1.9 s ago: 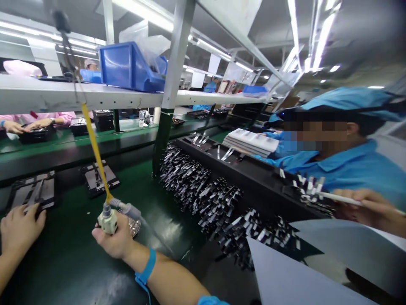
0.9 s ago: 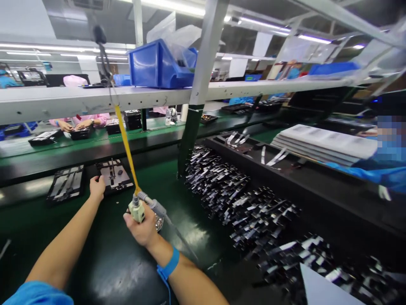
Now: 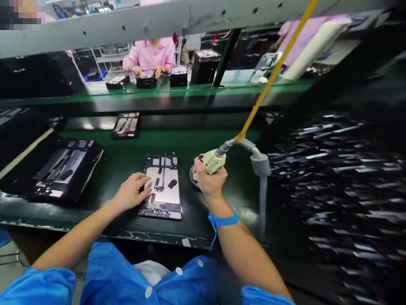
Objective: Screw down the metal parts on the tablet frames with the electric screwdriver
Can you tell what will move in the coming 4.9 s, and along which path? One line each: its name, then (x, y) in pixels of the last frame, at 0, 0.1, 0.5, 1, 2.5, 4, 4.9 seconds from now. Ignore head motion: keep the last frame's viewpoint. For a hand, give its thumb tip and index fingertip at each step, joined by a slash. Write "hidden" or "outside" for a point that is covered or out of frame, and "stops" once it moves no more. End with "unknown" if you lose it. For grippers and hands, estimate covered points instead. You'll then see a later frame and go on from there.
cream electric screwdriver: (213, 162) (212, 162) (212, 160) (211, 162) (217, 160) (189, 166) (188, 170)
black and silver tablet frame: (162, 185) (164, 184) (170, 184) (169, 184) (167, 158) (158, 158) (159, 157)
left hand: (151, 189)/(153, 180) (154, 192)/(160, 186) (157, 207)/(162, 208) (155, 218)/(165, 215) (166, 188)/(169, 187) stops
right hand: (195, 160)/(198, 158) (195, 161)/(197, 158) (195, 160)/(198, 158) (195, 160)/(198, 159) (199, 158)/(203, 157) (173, 167)/(176, 162) (173, 170)/(177, 164)

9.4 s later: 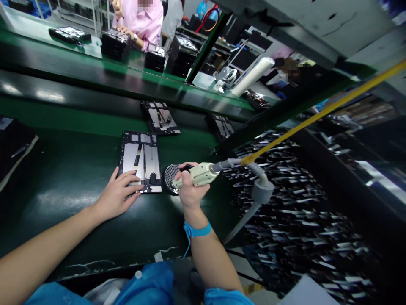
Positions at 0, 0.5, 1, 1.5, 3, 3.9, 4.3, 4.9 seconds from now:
cream electric screwdriver: (200, 175) (200, 175) (200, 175) (203, 176) (204, 173) (174, 177) stops
right hand: (182, 169)/(187, 166) (183, 170)/(187, 166) (182, 169)/(187, 166) (186, 169)/(190, 165) (188, 166)/(191, 162) (155, 173)/(160, 165) stops

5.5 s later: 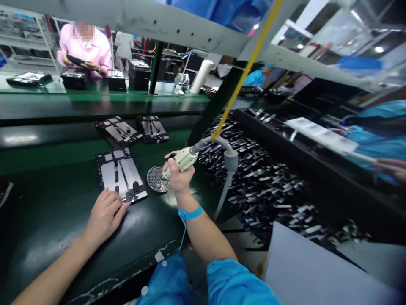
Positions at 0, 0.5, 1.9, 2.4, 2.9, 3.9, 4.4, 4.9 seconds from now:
cream electric screwdriver: (183, 160) (182, 160) (159, 158) (157, 161) (159, 157) (159, 155) (158, 156) (162, 155)
black and silver tablet frame: (121, 177) (109, 206) stops
black and silver tablet frame: (119, 131) (119, 131) (119, 131) (105, 130) (91, 130) outside outside outside
left hand: (128, 204)/(125, 210) (166, 185)/(164, 180) (87, 164)/(83, 167) unknown
right hand: (168, 158)/(170, 157) (173, 158)/(175, 158) (155, 167)/(156, 161) (157, 169)/(156, 163) (157, 165)/(156, 161) (154, 165)/(154, 161) (154, 166)/(154, 162) (165, 161)/(159, 155)

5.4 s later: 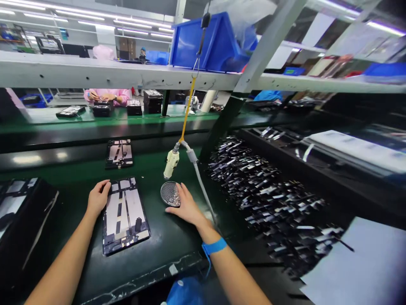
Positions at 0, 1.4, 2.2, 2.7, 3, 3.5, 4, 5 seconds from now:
round perforated screw tray: (171, 194) (168, 204) (170, 208) (167, 221) (170, 214) (170, 224) (165, 223) (157, 223)
left hand: (110, 183)/(110, 181) (114, 187)/(116, 187) stops
right hand: (168, 206)/(177, 183) (166, 223)/(169, 194) (168, 225)/(173, 203) (167, 234)/(172, 206) (168, 231)/(173, 204) (167, 233)/(172, 207) (165, 247)/(167, 210) (153, 243)/(160, 210)

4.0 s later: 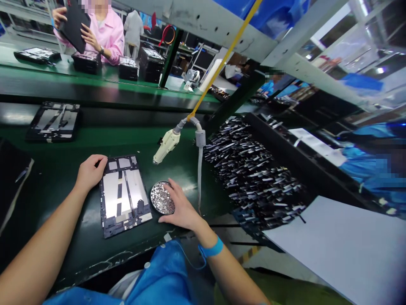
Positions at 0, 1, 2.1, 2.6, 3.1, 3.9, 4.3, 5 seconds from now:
round perforated screw tray: (163, 198) (162, 200) (173, 176) (171, 175) (172, 175) (173, 176) (171, 175) (168, 173)
black and silver tablet frame: (124, 195) (124, 195) (124, 195) (124, 195) (124, 195) (124, 195) (124, 195) (131, 186)
black and silver tablet frame: (55, 121) (55, 121) hidden hidden (31, 83) outside stops
right hand: (160, 219)/(165, 186) (154, 218)/(165, 188) (171, 181)/(172, 171) (166, 185)/(169, 171) (169, 181)/(170, 169) (168, 184)/(171, 170) (166, 185)/(170, 167) (164, 143)/(165, 132)

